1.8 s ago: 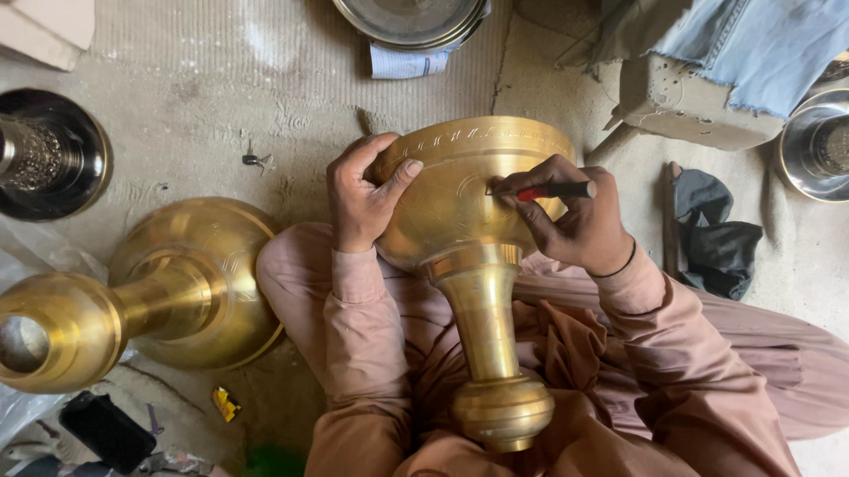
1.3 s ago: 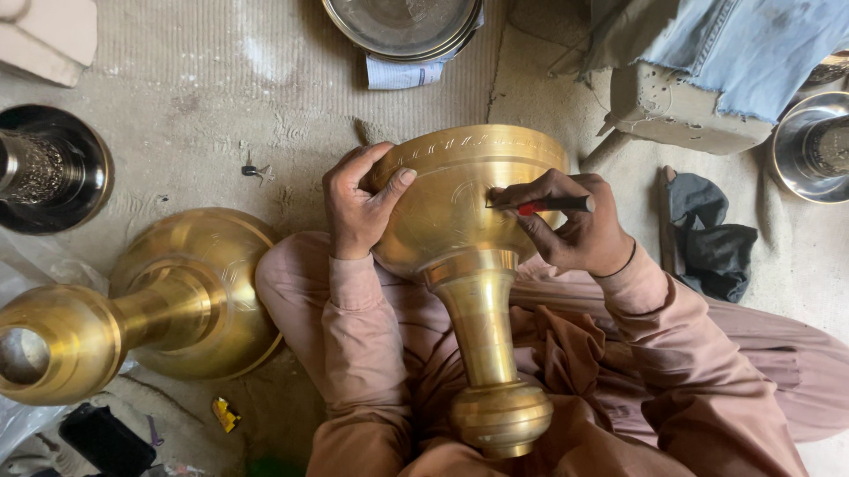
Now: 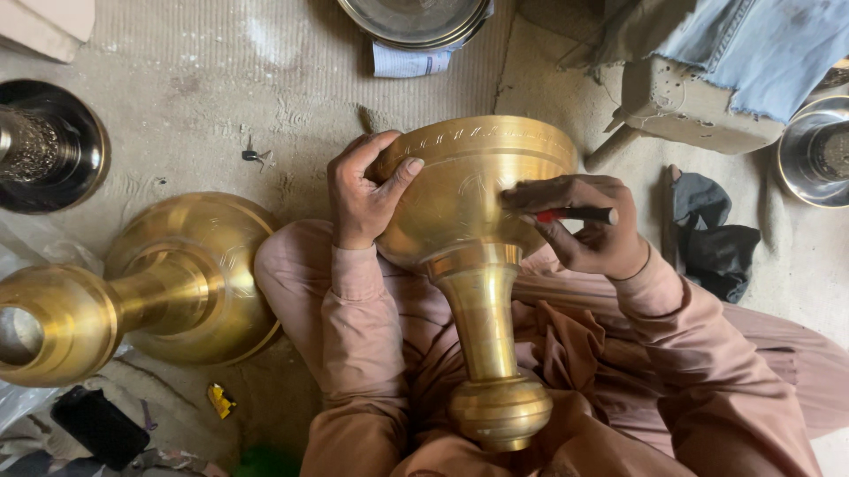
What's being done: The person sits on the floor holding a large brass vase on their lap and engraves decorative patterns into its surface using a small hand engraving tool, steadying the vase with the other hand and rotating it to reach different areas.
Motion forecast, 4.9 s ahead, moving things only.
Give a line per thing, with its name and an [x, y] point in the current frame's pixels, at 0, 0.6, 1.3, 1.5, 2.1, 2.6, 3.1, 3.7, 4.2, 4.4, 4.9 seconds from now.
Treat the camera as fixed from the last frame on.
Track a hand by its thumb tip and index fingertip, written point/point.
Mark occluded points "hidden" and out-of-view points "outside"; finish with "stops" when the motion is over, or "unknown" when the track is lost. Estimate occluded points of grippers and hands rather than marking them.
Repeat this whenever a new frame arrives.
red and black engraving tool: [560, 215] [542, 197] [544, 196] [544, 200] [553, 213] [564, 233] [535, 237] [532, 240] [523, 259] stops
right hand: [527, 221]/[528, 209] [511, 204]/[516, 191] [514, 207]/[521, 200] [519, 209]/[521, 201] [531, 217]/[530, 209] [533, 229]/[531, 219] [503, 214]/[517, 218] [503, 223]/[516, 232] [484, 235]/[507, 245] [488, 241]/[500, 241] [490, 244]/[505, 251]

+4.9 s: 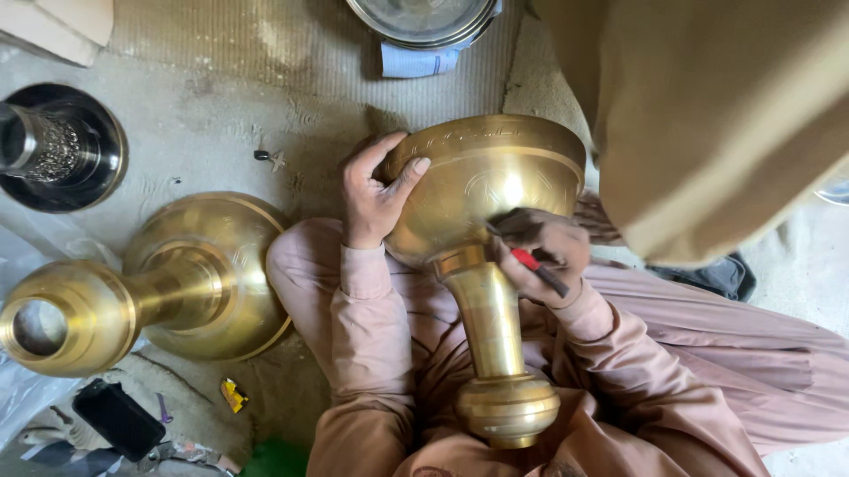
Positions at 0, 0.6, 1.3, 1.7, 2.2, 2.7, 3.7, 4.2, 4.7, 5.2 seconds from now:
red and black engraving tool: [528, 261] [538, 249] [528, 263] [534, 258] [552, 242] [552, 230] [550, 239] [551, 240] [554, 254] [533, 259]
right hand: [497, 242]/[512, 248] [511, 231]/[522, 235] [494, 239]/[520, 256] [500, 246]/[510, 250] [523, 229]/[528, 220] [521, 220]/[525, 213] [519, 229]/[522, 222] [521, 233]/[516, 217] [524, 238]/[534, 235] [512, 242]/[526, 246]

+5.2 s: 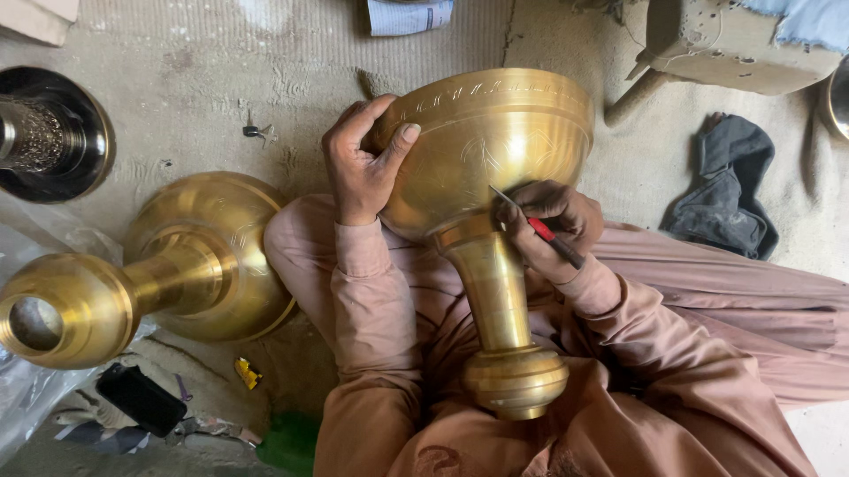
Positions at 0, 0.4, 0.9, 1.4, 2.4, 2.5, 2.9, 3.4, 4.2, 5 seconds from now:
red and black engraving tool: [539, 228] [531, 234] [527, 243] [540, 302] [558, 153] [559, 155] [554, 178] [538, 215] [575, 166] [554, 153]
left hand: [417, 124]/[396, 100] [417, 126]/[395, 98] [410, 127]/[393, 96] [368, 169]/[370, 161] [438, 119]/[414, 90] stops
right hand: [515, 211]/[530, 214] [505, 216]/[525, 225] [500, 226]/[514, 228] [513, 295]/[526, 295] [525, 144]/[542, 147] [521, 147]/[542, 154] [522, 171]/[531, 175] [505, 204]/[522, 206] [540, 164]/[546, 150] [520, 163]/[531, 149]

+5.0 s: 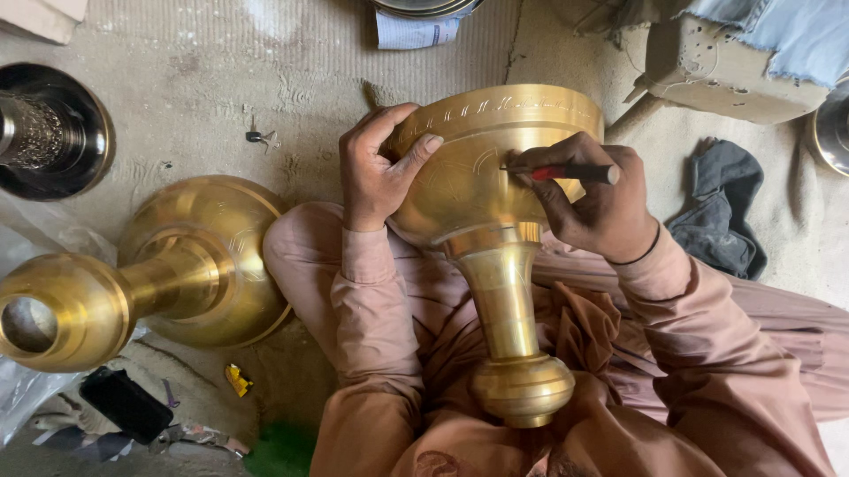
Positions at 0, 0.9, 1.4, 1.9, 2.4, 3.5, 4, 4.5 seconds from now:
red and black engraving tool: [557, 171] [580, 199] [561, 196] [555, 179] [560, 186] [584, 206] [550, 217] [553, 212]
right hand: [524, 179]/[536, 167] [551, 198]/[557, 188] [524, 193]/[535, 184] [523, 187]/[535, 175] [536, 195]/[537, 179] [553, 202]/[555, 193] [524, 199]/[537, 198] [519, 189]/[534, 199]

